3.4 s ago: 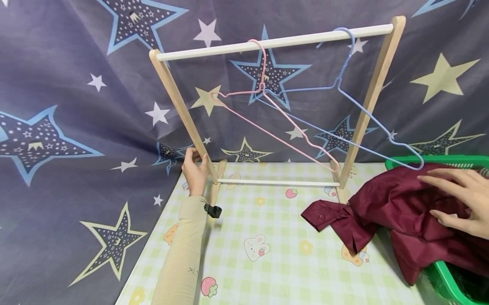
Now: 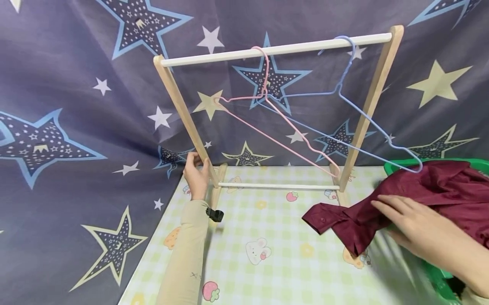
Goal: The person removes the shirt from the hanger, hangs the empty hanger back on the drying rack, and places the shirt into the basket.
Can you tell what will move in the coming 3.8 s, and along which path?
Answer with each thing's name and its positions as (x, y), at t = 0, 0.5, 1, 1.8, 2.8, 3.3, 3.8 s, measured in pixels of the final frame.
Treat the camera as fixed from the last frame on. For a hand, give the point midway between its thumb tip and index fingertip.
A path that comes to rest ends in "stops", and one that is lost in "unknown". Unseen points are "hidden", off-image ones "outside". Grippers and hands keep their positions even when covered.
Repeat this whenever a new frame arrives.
right hand: (365, 214) (338, 229) (337, 223) (335, 216) (327, 227) (333, 218) (359, 205)

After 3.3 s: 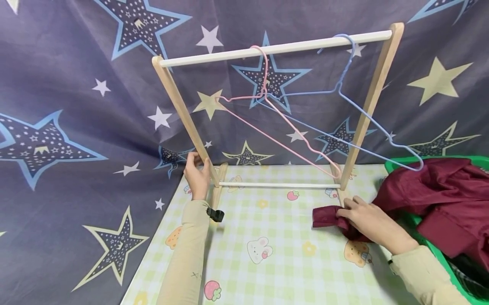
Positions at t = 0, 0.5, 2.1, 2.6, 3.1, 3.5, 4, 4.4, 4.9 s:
maroon shirt: (439, 202) (444, 201) hidden (453, 211) (453, 205) (452, 207) (458, 209) (458, 212) hidden
right hand: (334, 217) (359, 203) unknown

